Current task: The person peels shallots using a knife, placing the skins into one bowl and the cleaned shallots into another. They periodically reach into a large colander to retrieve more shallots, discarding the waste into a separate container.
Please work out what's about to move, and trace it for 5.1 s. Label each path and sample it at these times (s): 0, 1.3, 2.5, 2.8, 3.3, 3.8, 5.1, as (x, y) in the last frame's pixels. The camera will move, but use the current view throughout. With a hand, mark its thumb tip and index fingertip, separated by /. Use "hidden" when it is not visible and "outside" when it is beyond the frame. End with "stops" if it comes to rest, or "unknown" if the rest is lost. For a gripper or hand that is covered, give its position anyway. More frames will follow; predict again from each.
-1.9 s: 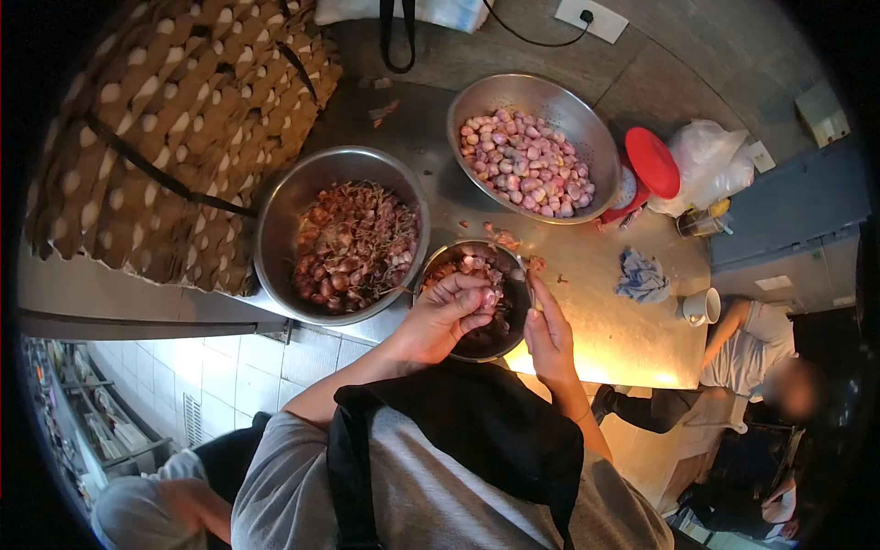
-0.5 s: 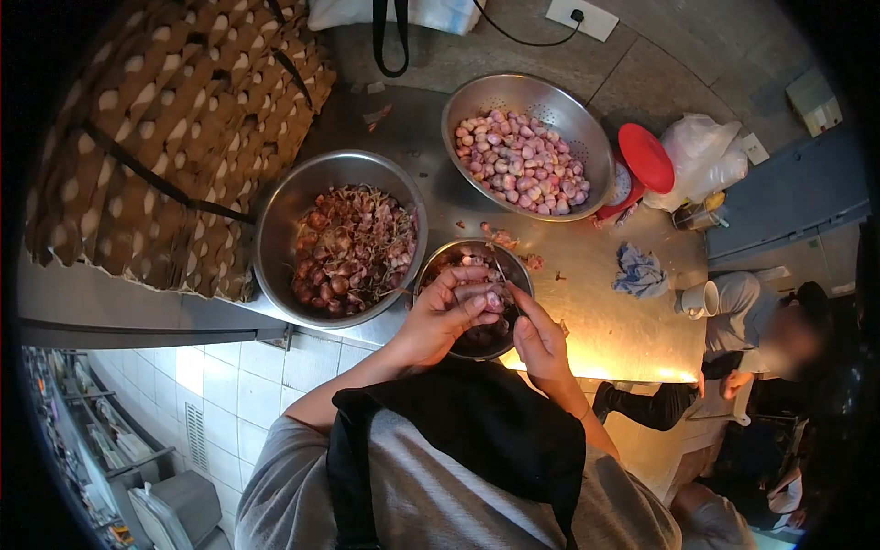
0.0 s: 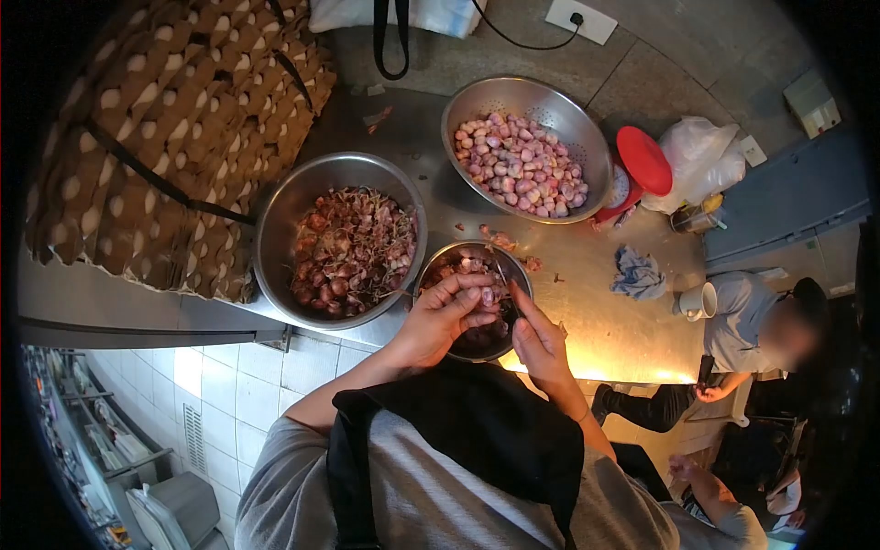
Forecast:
shallot: (488, 296) (484, 287) (489, 296) (490, 299) (498, 155) hidden hidden
left hand: (474, 293)/(490, 282) (472, 288)/(474, 280) (480, 296)/(480, 281) (477, 297)/(473, 271) (502, 153)/(494, 139) (342, 228)/(334, 220) (314, 209)/(323, 185)

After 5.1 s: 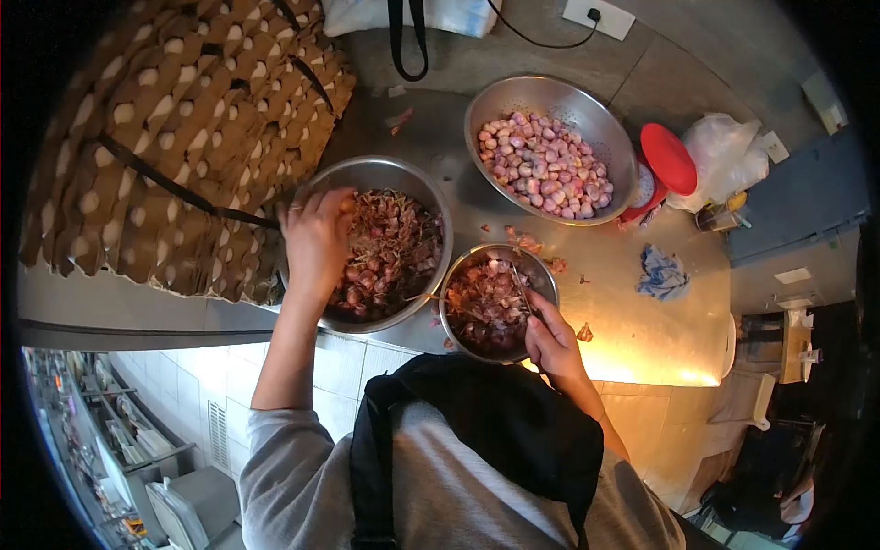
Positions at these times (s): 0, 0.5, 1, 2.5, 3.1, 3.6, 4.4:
small kitchen knife: (523, 290) (526, 302) (509, 305) (536, 296) (566, 269) (520, 304) (523, 283)
shallot: hidden (513, 284) (508, 280) (519, 314) (525, 320) (496, 284) (513, 290)
left hand: (338, 216)/(346, 192) (497, 281)/(517, 263) (488, 281)/(505, 267) (511, 325)/(517, 302) (519, 322)/(523, 302) (489, 282)/(488, 269) (513, 303)/(512, 274)
right hand: (531, 319)/(525, 293) (531, 333)/(531, 295) (518, 335)/(522, 300) (542, 325)/(538, 321) (578, 292)/(571, 292) (542, 338)/(530, 311) (530, 306)/(526, 284)

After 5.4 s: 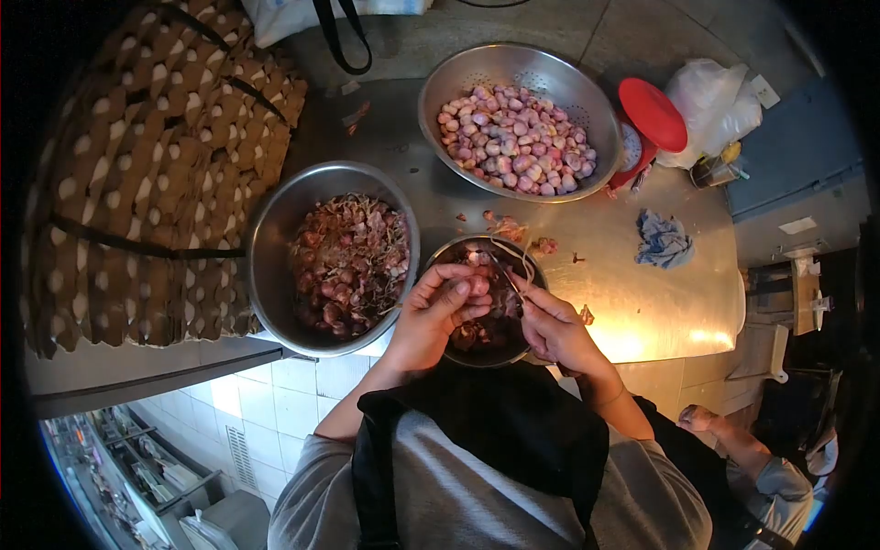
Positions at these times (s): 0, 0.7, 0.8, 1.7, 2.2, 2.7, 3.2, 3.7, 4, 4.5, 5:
small kitchen knife: (512, 282) (494, 293) (494, 291) (502, 288) (529, 272) (503, 284) (500, 284) (500, 288) (509, 274) (523, 271) (492, 289)
left hand: (461, 287)/(467, 273) (468, 289)/(471, 271) (472, 289)/(473, 270) (496, 302)/(462, 261) (491, 298)/(465, 262) (487, 292)/(462, 264) (489, 293)/(460, 268) (491, 297)/(461, 274) (491, 304)/(467, 278) (482, 287)/(480, 267) (482, 290)/(480, 272)
right hand: (524, 310)/(513, 277) (513, 325)/(502, 283) (515, 323)/(504, 282) (523, 318)/(516, 282) (537, 297)/(522, 269) (516, 313)/(508, 280) (518, 313)/(510, 282) (516, 315)/(506, 281) (522, 303)/(513, 273) (534, 297)/(519, 268) (508, 322)/(506, 275)

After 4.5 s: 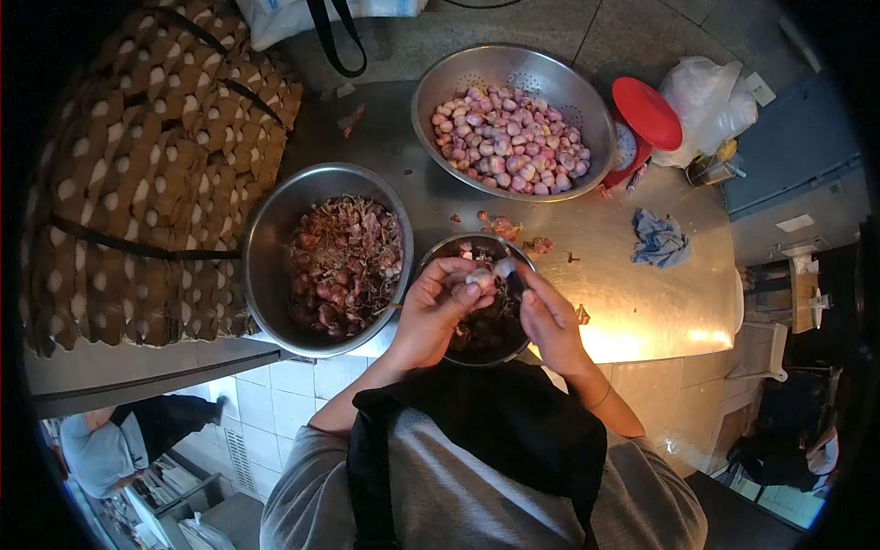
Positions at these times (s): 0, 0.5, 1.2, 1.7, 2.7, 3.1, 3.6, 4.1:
small kitchen knife: (516, 269) (484, 288) (514, 261) (492, 283) (502, 302) (500, 276) (497, 286) (501, 268)
left hand: (474, 286)/(472, 266) (474, 289)/(472, 271) (479, 289)/(481, 260) (479, 294)/(460, 262) (481, 305)/(460, 273) (467, 283)/(471, 261) (471, 286)/(473, 261) (469, 291)/(475, 270)
right hand: (526, 295)/(512, 267) (501, 321)/(499, 274) (523, 287)/(515, 260) (507, 312)/(497, 272) (516, 312)/(494, 282) (517, 306)/(500, 277) (506, 314)/(506, 269) (513, 300)/(501, 275)

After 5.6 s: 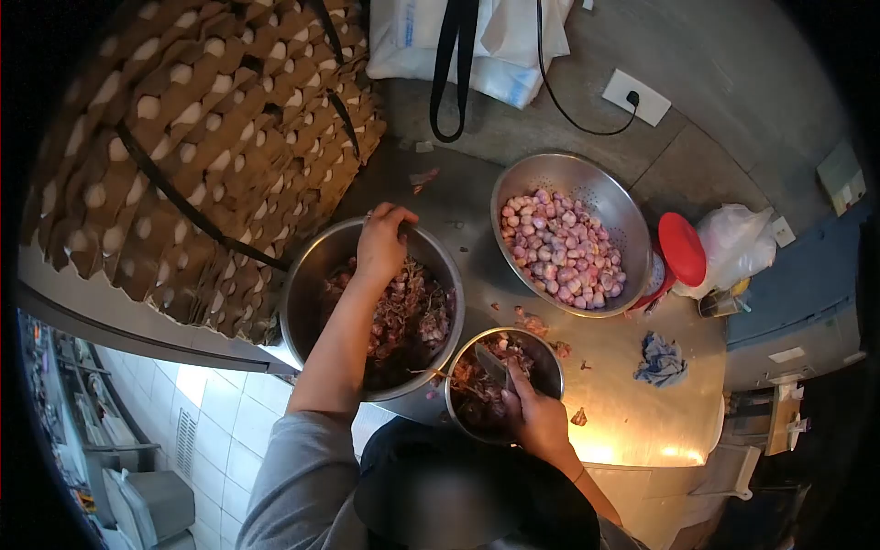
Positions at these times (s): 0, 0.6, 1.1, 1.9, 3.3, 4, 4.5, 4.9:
small kitchen knife: (495, 367) (495, 367) (493, 370) (520, 376) (549, 379) (543, 382) (529, 386) (539, 379)
shallot: hidden hidden hidden hidden hidden hidden (514, 373) (526, 388)
left hand: (404, 236)/(410, 220) (395, 236)/(390, 230) (424, 284)/(421, 271) (492, 364)/(501, 344) (426, 299)/(430, 285) (397, 302)/(399, 292) (512, 377)/(519, 358) (525, 388)/(524, 367)
right hand: (507, 398)/(517, 363) (510, 399)/(517, 364) (508, 398)/(514, 368) (530, 414)/(524, 379) (554, 413)/(549, 386) (547, 414)/(543, 388) (538, 422)/(535, 388) (545, 415)/(540, 388)

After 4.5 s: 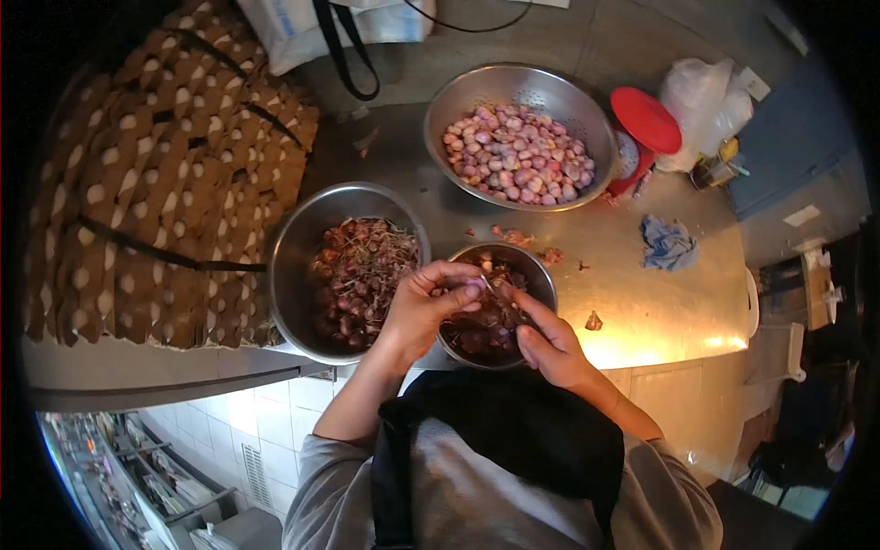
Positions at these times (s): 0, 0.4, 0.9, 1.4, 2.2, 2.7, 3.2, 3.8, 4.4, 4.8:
small kitchen knife: (499, 296) (513, 287) (507, 298) (522, 295) (519, 299) (533, 280) (500, 301) stops
shallot: (474, 286) (493, 298) (502, 306) (503, 299) (502, 298) (501, 293) (487, 296) stops
left hand: (474, 290)/(475, 269) (491, 298)/(484, 277) (503, 306)/(493, 294) (501, 305)/(498, 292) (496, 303)/(498, 286) (488, 297)/(491, 280) (488, 301)/(487, 283) (493, 296)/(483, 287) stops
right hand: (519, 332)/(508, 296) (530, 323)/(518, 296) (526, 328)/(516, 297) (541, 331)/(529, 293) (540, 325)/(519, 296) (546, 311)/(532, 280) (522, 332)/(514, 294) stops

